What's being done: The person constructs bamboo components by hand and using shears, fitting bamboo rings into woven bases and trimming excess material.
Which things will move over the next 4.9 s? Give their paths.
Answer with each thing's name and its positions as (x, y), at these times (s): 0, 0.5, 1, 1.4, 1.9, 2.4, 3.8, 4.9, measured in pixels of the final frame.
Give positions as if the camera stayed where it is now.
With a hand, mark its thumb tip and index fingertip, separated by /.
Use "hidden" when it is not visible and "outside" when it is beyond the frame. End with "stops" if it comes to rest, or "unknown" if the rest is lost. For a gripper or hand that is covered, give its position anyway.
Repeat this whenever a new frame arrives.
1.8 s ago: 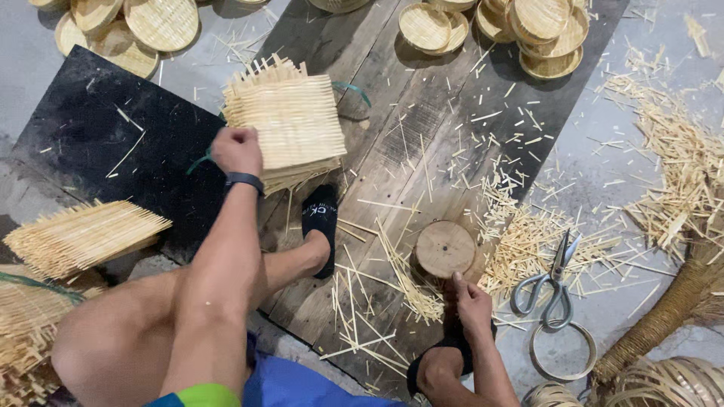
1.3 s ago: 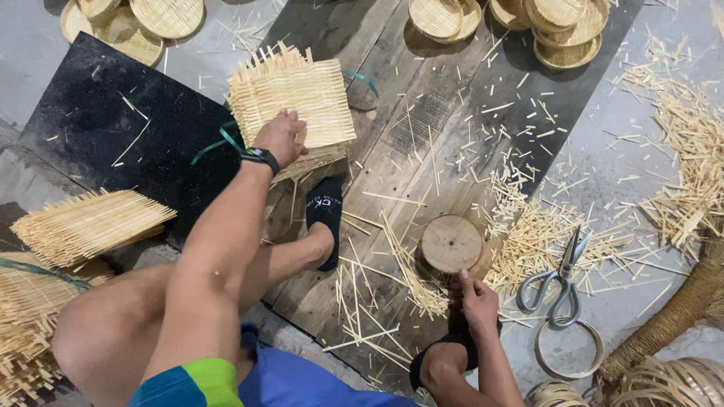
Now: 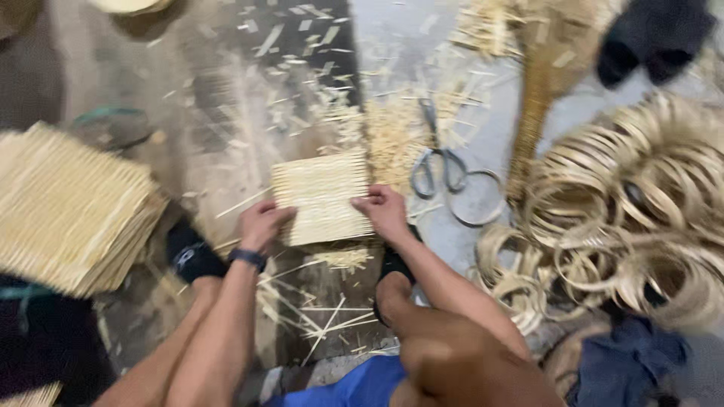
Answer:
thin bamboo ring: (476, 198) (481, 209) (485, 215) (368, 250) (356, 277) (327, 205) (332, 195) (340, 202)
left hand: (292, 211)/(284, 206) (267, 204)/(252, 194) (307, 196)/(303, 184) (359, 215)/(367, 212) (343, 198)/(344, 245) (277, 173)/(303, 184) (274, 185)/(271, 181) (293, 206)/(293, 203)
right hand: (358, 200)/(365, 193) (461, 223)/(464, 224) (469, 224)/(471, 217) (403, 229)/(409, 210) (354, 259)/(360, 244) (404, 187)/(381, 197) (350, 199)/(349, 197) (358, 201)/(363, 192)

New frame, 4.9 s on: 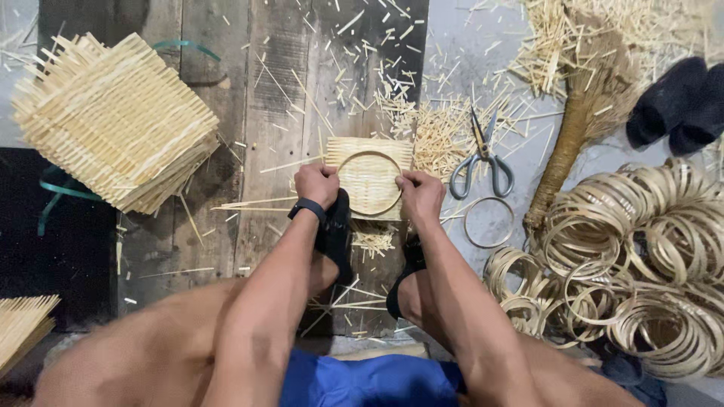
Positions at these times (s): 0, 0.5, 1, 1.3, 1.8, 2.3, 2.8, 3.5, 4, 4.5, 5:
round wooden mold block: hidden hidden hidden hidden hidden hidden hidden (393, 155) (370, 180) (377, 177) (377, 170)
metal shears: (482, 158) (482, 158) (482, 158) (482, 158) (482, 158) (482, 158) (482, 158) (482, 158) (467, 164) (466, 189) (417, 190)
woven bamboo mat: (369, 176) (369, 176) (374, 175) (387, 169) (383, 171) (374, 176) (367, 184) (378, 159) (357, 172) (391, 159) (394, 151)
thin bamboo ring: (370, 183) (370, 183) (374, 183) (381, 177) (378, 177) (372, 179) (366, 186) (389, 162) (367, 183) (372, 178) (376, 171)
left hand: (333, 173)/(333, 170) (337, 179)/(334, 173) (341, 178)/(337, 170) (382, 151)/(381, 143) (369, 142)/(371, 142) (366, 145)/(363, 150) (348, 162)/(342, 169) (381, 185)/(387, 176) (383, 189)/(365, 150) (379, 195)/(386, 156) (397, 182)/(384, 152)
right hand: (400, 178)/(406, 172) (401, 176)/(405, 174) (401, 179)/(407, 175) (367, 205)/(365, 221) (385, 185)/(386, 195) (391, 153)/(403, 163) (357, 142)/(370, 148) (534, 200)/(544, 201) (452, 196)/(482, 180) (449, 208)/(466, 209) (432, 202)/(444, 192)

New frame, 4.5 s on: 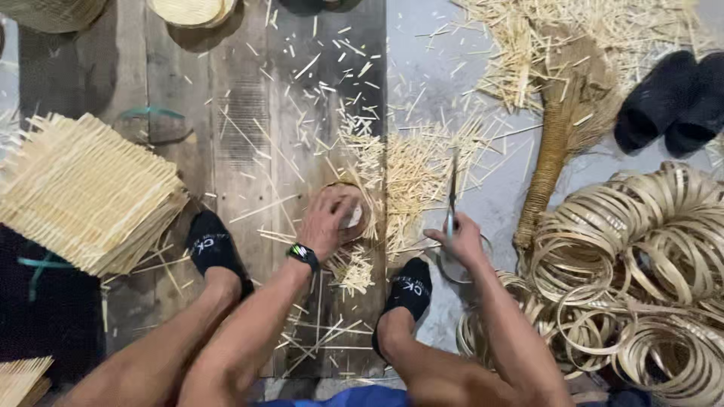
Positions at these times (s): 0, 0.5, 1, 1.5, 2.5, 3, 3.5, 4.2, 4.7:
round wooden mold block: (347, 211) (342, 207) (346, 209) (348, 211) (356, 221) (359, 216) (352, 216) (357, 225) (360, 224)
metal shears: (451, 209) (398, 214) (410, 208) (406, 209) (395, 206) (398, 208) (401, 210) (399, 210) (442, 180)
woven bamboo mat: (358, 193) (354, 189) (360, 197) (336, 191) hidden hidden hidden hidden (360, 205)
thin bamboo ring: (342, 213) (339, 208) (342, 209) (345, 209) (351, 218) (353, 214) (346, 214) (351, 221) (356, 219)
left hand: (352, 228)/(352, 191) (363, 217)/(346, 189) (362, 229)/(359, 203) (367, 227)/(334, 190) (365, 234)/(375, 207) (366, 228)/(353, 190) (365, 229)/(347, 190) (352, 241)/(376, 210) (343, 195)/(340, 194)
right hand: (429, 233)/(449, 232) (411, 229)/(424, 217) (416, 218)/(436, 209) (414, 219)/(432, 210) (407, 219)/(422, 203) (413, 218)/(428, 208) (419, 219)/(431, 213) (406, 224)/(429, 211) (420, 211)/(434, 196)

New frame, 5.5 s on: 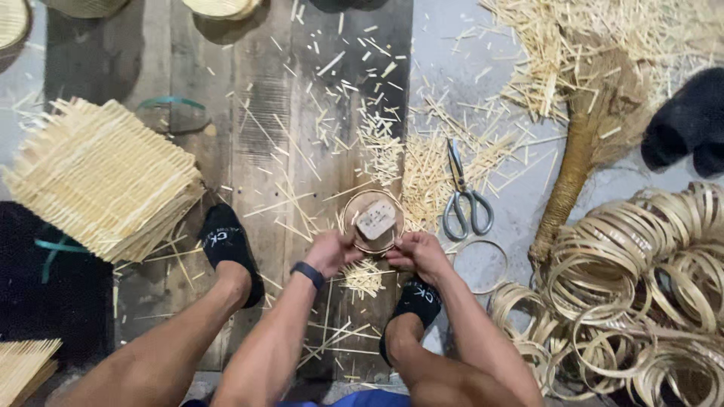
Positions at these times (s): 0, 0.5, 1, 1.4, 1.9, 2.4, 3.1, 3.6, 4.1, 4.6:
round wooden mold block: (373, 220) (371, 217) (385, 235) (404, 241) (376, 228) (373, 215) hidden hidden hidden hidden
woven bamboo mat: (373, 235) (372, 232) (374, 217) (339, 207) outside stops
woven bamboo mat: (106, 177) (106, 177) (106, 177) (106, 177) (106, 177) (103, 168) (339, 202) (365, 228) (376, 223) (376, 223)
thin bamboo ring: (372, 222) (371, 218) (375, 226) (339, 207) outside stops
thin bamboo ring: (480, 266) (480, 266) (480, 266) (480, 266) (480, 266) (480, 266) (480, 266) (480, 266) (509, 265) (500, 201)
left hand: (344, 229)/(348, 229) (347, 230)/(351, 234) (365, 213)/(366, 206) (312, 189)/(311, 193) (362, 226)/(360, 237) (109, 186)/(68, 192) (307, 211)/(304, 211) (335, 233)/(328, 227) (325, 222)/(306, 213) (418, 221)/(426, 208)
right hand: (397, 240)/(397, 244) (394, 236)/(394, 242) (381, 244)/(390, 221) (424, 246)/(413, 229) (398, 236)/(386, 220) (397, 227)/(392, 236) (417, 216)/(402, 215) (395, 231)/(398, 226) (474, 257)/(488, 254) (518, 242)/(515, 239)

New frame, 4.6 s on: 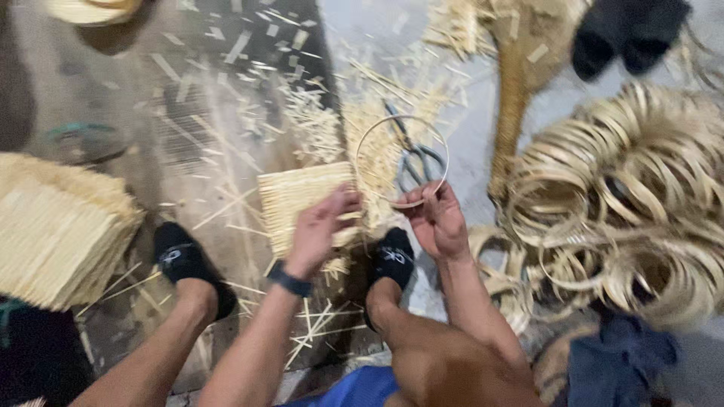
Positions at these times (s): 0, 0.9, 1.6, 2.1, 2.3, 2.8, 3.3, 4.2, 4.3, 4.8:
woven bamboo mat: (305, 206) (305, 206) (305, 206) (305, 206) (305, 206) (305, 206) (305, 206) (305, 206) (305, 206) (323, 203)
thin bamboo ring: (402, 162) (320, 226) (313, 258) (284, 237) (299, 234) (299, 210) (296, 209) (312, 200) (314, 200) (319, 209)
left hand: (337, 199)/(347, 185) (295, 180)/(293, 206) (305, 192)/(299, 215) (256, 197)/(260, 198) (270, 200)/(270, 199) (274, 204)/(273, 200) (274, 205)/(270, 198) (282, 183)/(282, 180) (287, 187)/(283, 181) (311, 168)/(310, 159)
right hand: (433, 197)/(430, 196) (376, 180)/(361, 199) (363, 186)/(375, 218) (346, 205)/(348, 201) (341, 190)/(347, 188) (345, 191)/(346, 185) (336, 196)/(341, 190) (351, 187)/(355, 183) (353, 183)/(359, 178) (336, 195)/(337, 211)

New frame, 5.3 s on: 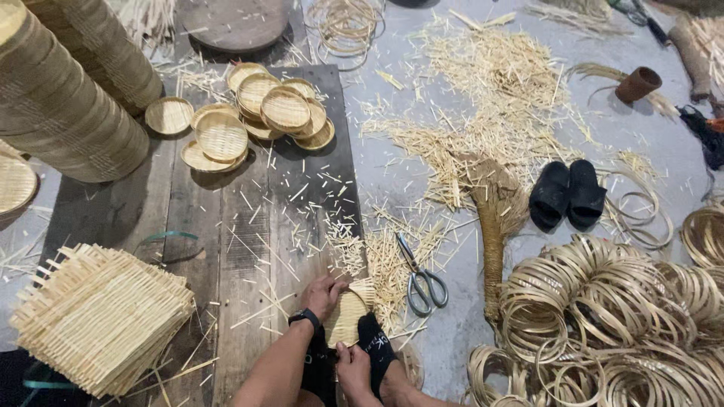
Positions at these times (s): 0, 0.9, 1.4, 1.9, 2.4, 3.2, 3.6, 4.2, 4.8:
round wooden mold block: hidden hidden hidden (339, 292) (319, 327) (323, 316) (326, 322) (334, 320) (334, 324)
metal shears: (419, 275) (419, 275) (419, 275) (419, 275) (410, 287) (388, 319) (376, 320) (377, 312) (384, 315)
woven bamboo mat: (347, 313) (344, 312) (340, 316) (345, 306) (330, 310) (338, 280) (332, 282) stops
thin bamboo ring: (344, 318) (341, 320) (338, 318) (328, 323) (317, 330) (321, 318) (322, 326) (331, 323) (329, 326)
left hand: (342, 282)/(342, 284) (341, 284)/(330, 285) (320, 288)/(315, 301) (334, 293)/(332, 286) (342, 341)/(324, 307) (338, 328)/(309, 299) (327, 337)/(320, 302) (352, 331)/(342, 303) (349, 336)/(322, 304)
right hand: (338, 341)/(338, 354) (344, 282)/(348, 288) (332, 282)/(340, 288) (466, 267)/(478, 263) (412, 317)/(423, 301) (390, 338)/(402, 320) (386, 338)/(398, 317) (390, 329)/(401, 311) (390, 332)/(406, 310)

